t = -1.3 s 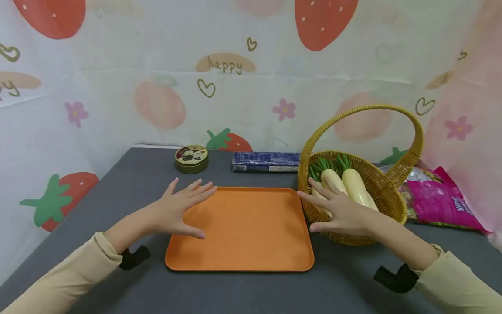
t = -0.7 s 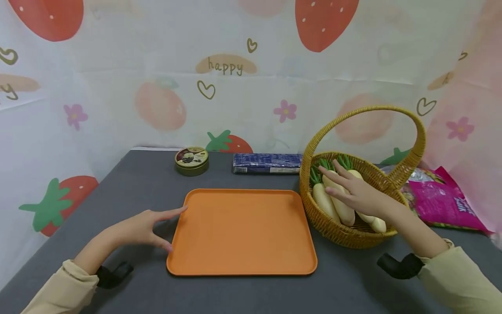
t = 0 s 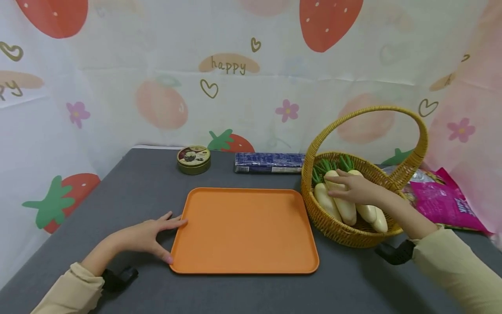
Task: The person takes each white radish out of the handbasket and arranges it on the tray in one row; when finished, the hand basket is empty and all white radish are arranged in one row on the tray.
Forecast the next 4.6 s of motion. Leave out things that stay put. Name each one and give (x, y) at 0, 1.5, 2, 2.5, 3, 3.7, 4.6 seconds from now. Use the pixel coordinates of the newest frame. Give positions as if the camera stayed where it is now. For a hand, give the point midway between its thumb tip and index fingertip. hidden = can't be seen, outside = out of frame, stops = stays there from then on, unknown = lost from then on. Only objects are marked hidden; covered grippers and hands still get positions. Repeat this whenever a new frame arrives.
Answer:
white radish with green leaves: (343, 200) (345, 188) (350, 198) (347, 216) (343, 231) (315, 236) (267, 218)
right hand: (318, 183) (330, 170) (335, 177) (332, 190) (326, 204) (299, 209) (258, 194)

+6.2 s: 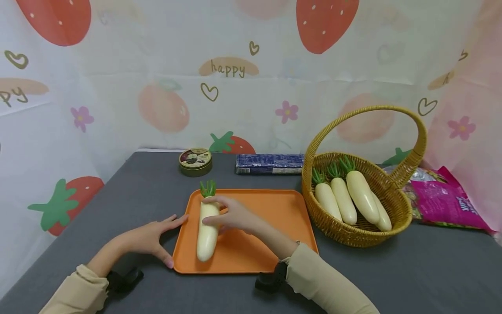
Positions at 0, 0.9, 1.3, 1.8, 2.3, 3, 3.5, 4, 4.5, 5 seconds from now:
white radish with green leaves: (208, 228) (198, 237) (193, 236) stops
right hand: (204, 208) (193, 215) (191, 213) (197, 206) (233, 192) (315, 169) (337, 167) (339, 174) (342, 185) (340, 184)

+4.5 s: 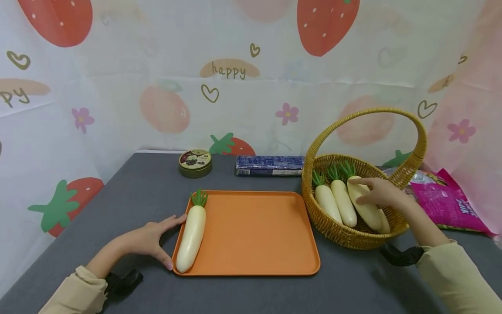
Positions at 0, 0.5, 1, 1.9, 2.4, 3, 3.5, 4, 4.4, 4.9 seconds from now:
white radish with green leaves: (364, 202) (363, 203) (363, 202) (355, 194) (352, 200) (344, 208) (343, 217) (339, 225) (338, 239) (311, 238)
right hand: (342, 187) (340, 186) (341, 184) (340, 172) (338, 177) (329, 185) (326, 192) (322, 199) (319, 211) (294, 211)

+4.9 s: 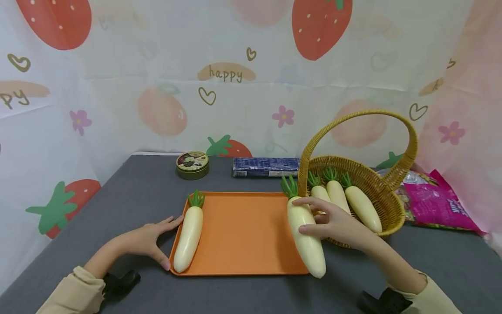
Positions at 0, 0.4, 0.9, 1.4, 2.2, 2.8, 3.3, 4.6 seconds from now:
white radish with green leaves: (306, 236) (284, 228) (268, 227) (257, 226) (235, 233) (228, 235) (222, 241) (214, 239)
right hand: (290, 211) (270, 204) (256, 204) (245, 204) (227, 211) (219, 213) (214, 219) (205, 218)

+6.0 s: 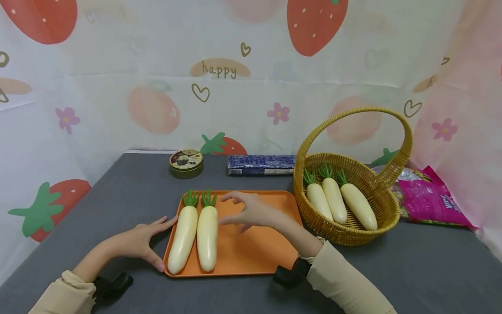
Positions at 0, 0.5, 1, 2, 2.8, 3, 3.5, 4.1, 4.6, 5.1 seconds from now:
white radish with green leaves: (319, 201) (319, 201) (319, 201) (319, 201) (320, 203) (320, 202) (324, 191) (330, 191) (330, 203) (331, 219)
right hand: (220, 207) (252, 193) (294, 179) (305, 184) (304, 194) (304, 192) (310, 175) (318, 172) (317, 184) (319, 196)

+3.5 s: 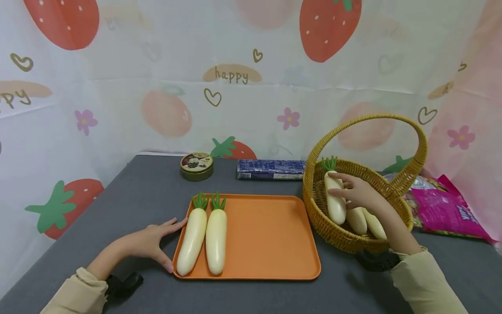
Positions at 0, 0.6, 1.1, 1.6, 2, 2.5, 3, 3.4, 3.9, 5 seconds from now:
white radish with green leaves: (335, 197) (342, 197) (342, 209) (344, 225) (343, 236) (331, 249) (291, 236) (268, 234) (252, 241) (239, 241)
right hand: (320, 180) (329, 177) (328, 189) (329, 201) (327, 210) (312, 222) (276, 213) (256, 213) (240, 221) (228, 221)

